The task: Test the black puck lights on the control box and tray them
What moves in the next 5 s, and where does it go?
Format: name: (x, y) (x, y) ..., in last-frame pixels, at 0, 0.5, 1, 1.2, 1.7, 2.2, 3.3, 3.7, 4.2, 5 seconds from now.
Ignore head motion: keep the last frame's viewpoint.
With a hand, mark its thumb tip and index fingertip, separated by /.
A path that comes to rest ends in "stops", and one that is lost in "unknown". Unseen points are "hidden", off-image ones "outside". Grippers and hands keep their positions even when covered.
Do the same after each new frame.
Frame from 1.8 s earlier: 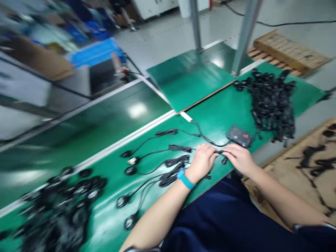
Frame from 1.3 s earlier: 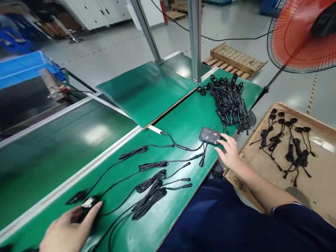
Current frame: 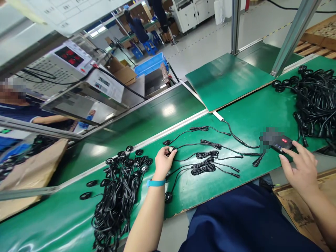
small white test piece: (171, 149) (170, 149) hidden hidden hidden hidden (188, 140) stops
black puck light with cable: (210, 144) (210, 144) (210, 144) (210, 144) (210, 144) (210, 144) (214, 143) (218, 144) (221, 148) (219, 146)
left hand: (175, 150)/(171, 149) (168, 148)/(169, 150) (165, 138)/(163, 142) (165, 142)/(164, 144) (166, 142)/(164, 143) (166, 143)/(164, 144) (246, 163)/(240, 165) (247, 166)/(239, 169) (245, 175)/(236, 180) (220, 133)/(220, 135)
right hand: (280, 156)/(283, 150) (281, 157)/(283, 150) (281, 157)/(282, 151) (281, 157)/(282, 151) (282, 156)/(286, 150) (255, 156)/(252, 152) (254, 157)/(251, 158) (254, 158)/(252, 161) (261, 152)/(259, 155) (259, 149)/(255, 149)

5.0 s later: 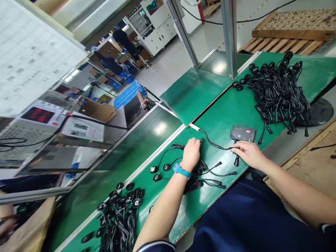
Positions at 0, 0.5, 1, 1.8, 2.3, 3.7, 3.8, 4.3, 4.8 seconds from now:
small white test piece: (153, 169) (153, 169) (153, 169) (161, 162) stops
black puck light with cable: (177, 146) (195, 147) stops
left hand: (199, 144)/(201, 144) (223, 151)/(223, 151) (227, 151)/(227, 155) (179, 151)/(165, 147) (168, 160)/(165, 160) (222, 158)/(221, 150) (229, 156)/(229, 154) (225, 154)/(225, 155) (229, 153)/(228, 156)
right hand: (233, 149)/(232, 150) (234, 149)/(232, 148) (234, 152)/(230, 150) (249, 151)/(249, 146) (254, 149)/(254, 142) (249, 151)/(249, 142) (239, 156)/(236, 147) (232, 154)/(229, 152) (233, 153)/(230, 154)

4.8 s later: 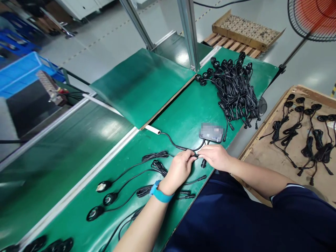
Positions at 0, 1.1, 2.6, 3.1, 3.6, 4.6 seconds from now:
black puck light with cable: (155, 155) (159, 154) (158, 155) (157, 156) (157, 156) (140, 169)
left hand: (195, 156)/(195, 160) (114, 180)/(101, 181) (101, 185)/(104, 187) (86, 199)/(91, 202) (186, 169)/(187, 158) (174, 196)/(174, 183)
right hand: (199, 156)/(197, 157) (222, 148)/(220, 140) (219, 147)/(219, 138) (202, 155)/(200, 151) (194, 160)/(197, 152) (194, 153)/(197, 146)

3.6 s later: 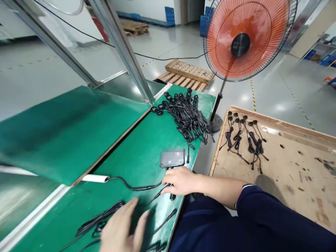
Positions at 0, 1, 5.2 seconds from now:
black puck light with cable: (100, 218) (65, 251) hidden
left hand: (147, 214)/(146, 199) outside/(127, 245) (239, 180)/(237, 186)
right hand: (158, 197)/(162, 186) (154, 190)/(158, 178) (237, 169)/(234, 175)

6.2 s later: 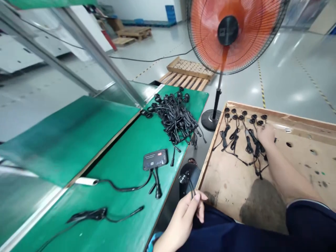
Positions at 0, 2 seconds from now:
left hand: (199, 193)/(206, 200) (206, 184)/(209, 192)

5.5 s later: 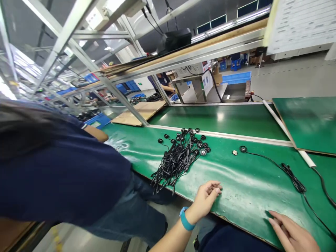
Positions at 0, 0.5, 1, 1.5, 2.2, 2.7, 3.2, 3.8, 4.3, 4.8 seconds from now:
bunch of black puck lights: hidden hidden hidden (169, 157) (169, 156) (166, 158) (166, 152) (240, 190) (268, 204) (265, 201)
left hand: (220, 188)/(220, 184) (182, 141)/(178, 140) (182, 138)/(178, 137) (169, 131)/(170, 133) (176, 134)/(174, 136) (173, 134)/(170, 138) (153, 124)/(152, 129) (219, 165)/(219, 169) (235, 198)/(236, 201) (227, 177)/(223, 166)

